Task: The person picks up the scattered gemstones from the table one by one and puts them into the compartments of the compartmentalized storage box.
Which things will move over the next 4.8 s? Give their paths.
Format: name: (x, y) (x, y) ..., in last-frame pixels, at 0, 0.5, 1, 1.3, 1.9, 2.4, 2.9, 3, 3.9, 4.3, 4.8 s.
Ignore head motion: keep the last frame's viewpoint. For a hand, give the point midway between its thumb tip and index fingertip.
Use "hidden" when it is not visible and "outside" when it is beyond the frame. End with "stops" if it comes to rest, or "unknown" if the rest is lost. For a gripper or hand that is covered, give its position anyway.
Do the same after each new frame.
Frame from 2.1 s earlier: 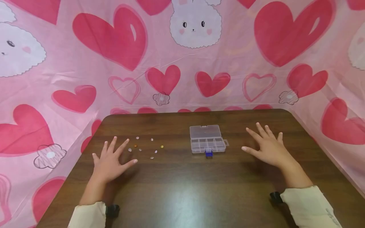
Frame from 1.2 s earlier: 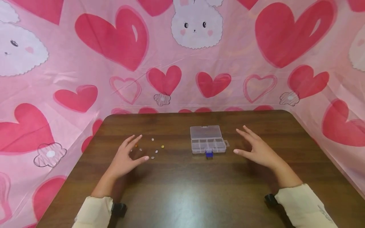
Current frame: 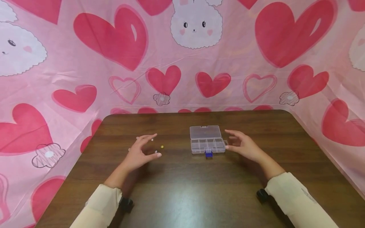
left hand: (158, 146) (161, 145) (162, 145) (161, 146) (155, 156) (153, 160) (153, 159) (153, 159) (164, 153) (168, 153) (176, 151)
right hand: (226, 139) (223, 142) (222, 144) stops

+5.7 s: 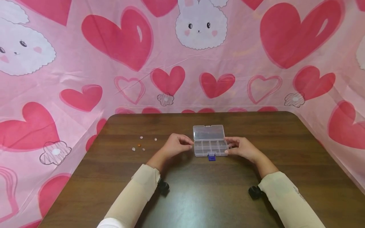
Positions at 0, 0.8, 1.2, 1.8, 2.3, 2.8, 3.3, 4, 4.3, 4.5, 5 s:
left hand: (193, 147) (198, 143) (198, 144) (192, 144) (187, 143) (182, 145) (173, 144) (163, 146) (160, 148) (158, 149) (159, 152)

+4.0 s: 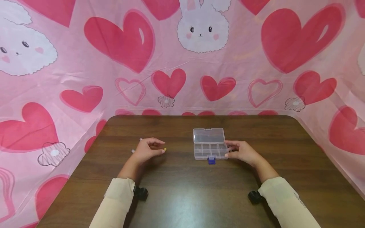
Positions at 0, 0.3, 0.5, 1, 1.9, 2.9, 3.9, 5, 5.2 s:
small lilac-white gemstone: (159, 153) (159, 153) (159, 153) (159, 153) (160, 153) (166, 152) (177, 150) (193, 144) (196, 144)
left hand: (163, 148) (160, 150) (158, 151) (159, 155) (160, 155) (166, 153) (178, 151) (194, 145) (197, 145)

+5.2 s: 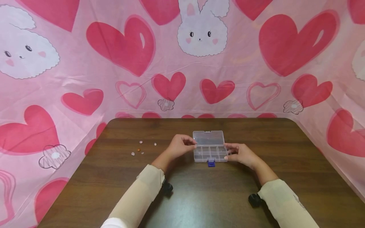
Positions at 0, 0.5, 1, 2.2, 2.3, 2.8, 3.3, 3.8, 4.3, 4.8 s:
small lilac-white gemstone: (196, 146) (204, 146) (206, 147) (207, 152) stops
left hand: (197, 147) (204, 147) (207, 148) (201, 149) (199, 149) (191, 150) (182, 151) (172, 150) (166, 152) (166, 155)

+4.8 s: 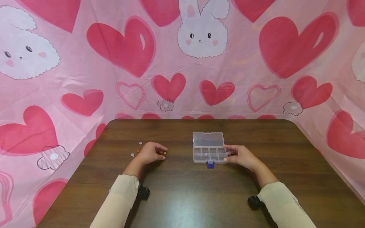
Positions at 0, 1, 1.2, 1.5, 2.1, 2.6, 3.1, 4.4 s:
small yellow gemstone: (165, 153) (168, 152) (169, 151) (172, 151) (177, 151) (181, 152) (187, 152) (201, 151)
left hand: (165, 156) (168, 154) (170, 154) (173, 152) (178, 153) (182, 154) (188, 154) (202, 153)

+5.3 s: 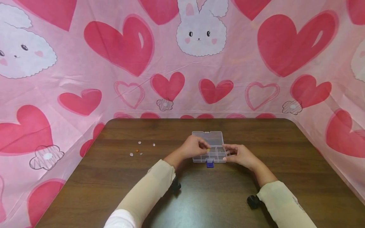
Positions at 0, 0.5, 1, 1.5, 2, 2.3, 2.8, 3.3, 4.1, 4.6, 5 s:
left hand: (209, 152) (214, 151) (214, 152) (213, 151) (210, 152) (206, 150) (200, 149) (195, 151) (184, 151) (176, 152) (169, 151)

